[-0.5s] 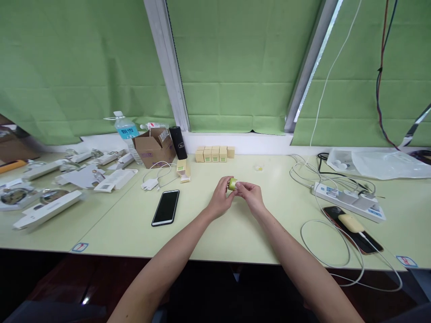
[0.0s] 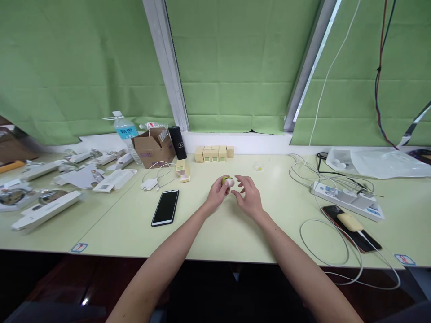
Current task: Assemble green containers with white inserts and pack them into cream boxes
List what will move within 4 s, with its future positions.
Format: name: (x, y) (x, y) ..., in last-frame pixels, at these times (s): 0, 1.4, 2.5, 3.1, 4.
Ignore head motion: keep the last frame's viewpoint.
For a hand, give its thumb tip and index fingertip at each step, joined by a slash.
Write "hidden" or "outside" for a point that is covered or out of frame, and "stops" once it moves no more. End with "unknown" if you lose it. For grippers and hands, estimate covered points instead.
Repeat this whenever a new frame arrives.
left hand: (230, 181)/(231, 178) (235, 185)/(235, 179) (234, 187)/(237, 185) (227, 182)/(231, 178) (227, 181)/(221, 173)
right hand: (234, 190)/(234, 178) (236, 189)/(230, 182) (235, 190)/(229, 182) (238, 188)/(240, 175) (250, 173)/(250, 169)

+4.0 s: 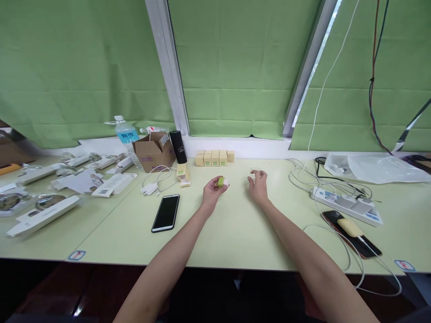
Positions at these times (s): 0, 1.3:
small green container: (221, 181) (232, 191)
translucent yellow-green lid: (257, 171) (239, 192)
left hand: (228, 186)/(222, 178) (237, 199)/(233, 183)
right hand: (250, 178)/(250, 173) (236, 199)/(237, 189)

